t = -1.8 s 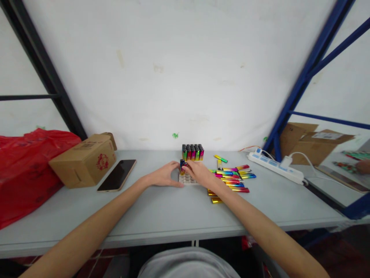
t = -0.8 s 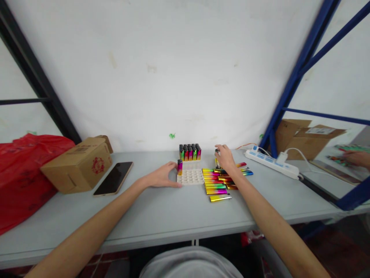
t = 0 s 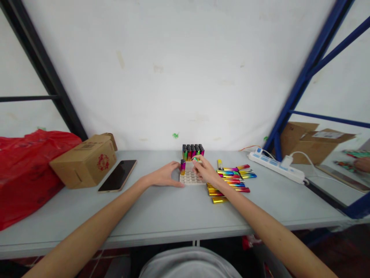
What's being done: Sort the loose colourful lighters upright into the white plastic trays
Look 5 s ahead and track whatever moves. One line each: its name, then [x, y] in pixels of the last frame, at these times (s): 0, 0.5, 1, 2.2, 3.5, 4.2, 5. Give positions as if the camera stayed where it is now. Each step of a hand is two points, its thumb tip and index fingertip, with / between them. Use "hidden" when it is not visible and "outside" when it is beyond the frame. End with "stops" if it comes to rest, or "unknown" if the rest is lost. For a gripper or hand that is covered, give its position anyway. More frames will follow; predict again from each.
green and gold lighter: [197, 159] [201, 163] [193, 169] [183, 169] [183, 169] [183, 169] hidden
green and gold lighter: hidden hidden hidden [212, 161] [205, 163] [203, 164] [184, 172]
right hand: [192, 160]/[191, 161] [195, 163]/[198, 169] [188, 165]/[193, 171] [207, 160]/[207, 162] [200, 155]/[201, 165] [194, 160]/[200, 170] [180, 174]/[185, 175]

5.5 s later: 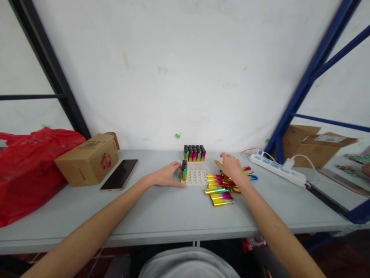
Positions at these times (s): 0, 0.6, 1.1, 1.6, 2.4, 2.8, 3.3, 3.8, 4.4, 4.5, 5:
silver and gold lighter: [221, 161] [212, 153] [211, 158] [208, 160] [202, 167] [186, 174] stops
blue and gold lighter: hidden hidden hidden hidden hidden hidden hidden [227, 171] [211, 163] [208, 163] [206, 163]
right hand: [215, 161]/[219, 159] [212, 154]/[212, 154] [208, 153]/[210, 157] [205, 151]/[208, 165] [193, 164]/[196, 170] [187, 171]/[189, 174] [185, 173]/[193, 179] [227, 175]/[224, 172] [207, 160]/[206, 161] [204, 161]/[205, 163] [204, 156]/[201, 163]

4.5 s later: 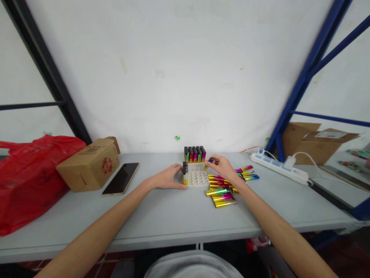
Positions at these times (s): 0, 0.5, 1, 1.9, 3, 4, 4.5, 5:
blue and gold lighter: [209, 164] [207, 165] [209, 165] [195, 169] [191, 169] stops
magenta and gold lighter: hidden hidden [238, 170] [238, 170] [238, 168] [206, 163] [207, 167] [206, 166]
right hand: [204, 162]/[205, 164] [204, 157]/[201, 164] [202, 161]/[210, 171] [194, 163]/[198, 170] [236, 168]/[231, 165] [203, 159]/[204, 167] [204, 156]/[210, 170] [203, 156]/[209, 171]

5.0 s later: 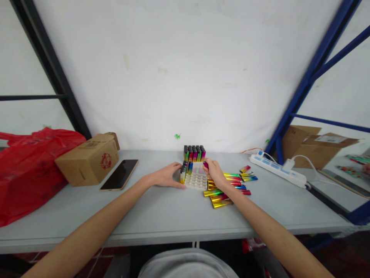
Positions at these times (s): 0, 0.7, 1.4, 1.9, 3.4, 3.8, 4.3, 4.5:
magenta and gold lighter: [206, 165] [197, 172] [190, 169] [190, 169] [190, 169] [190, 169] [190, 169] hidden
green and gold lighter: [233, 175] [233, 175] [233, 175] [229, 171] [204, 165] [206, 166] [196, 173] [191, 173]
right hand: [203, 155]/[208, 170] [192, 164]/[196, 169] [187, 169]/[193, 172] [229, 173]/[223, 171] [196, 161]/[205, 172] [199, 162]/[206, 171] [193, 165]/[202, 173] [189, 169]/[195, 176]

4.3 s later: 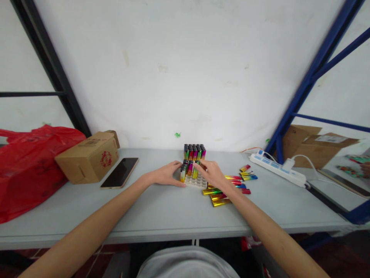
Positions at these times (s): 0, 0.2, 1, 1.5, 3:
pink and gold lighter: hidden hidden [226, 169] [216, 160] [201, 172]
right hand: [193, 163]/[202, 171] [189, 167]/[195, 175] [220, 175]/[219, 173] [216, 158]/[218, 156] [194, 165]/[200, 172]

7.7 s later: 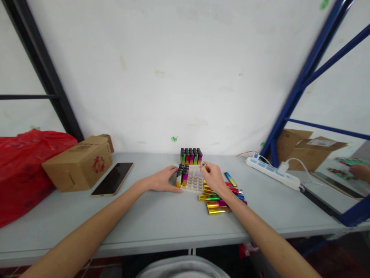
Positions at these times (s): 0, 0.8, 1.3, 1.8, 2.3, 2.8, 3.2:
silver and gold lighter: [204, 166] [186, 180] stops
right hand: [200, 165]/[206, 173] [187, 176]/[194, 184] [193, 171]/[197, 178] [212, 170]/[210, 170] [206, 160]/[207, 161] unknown

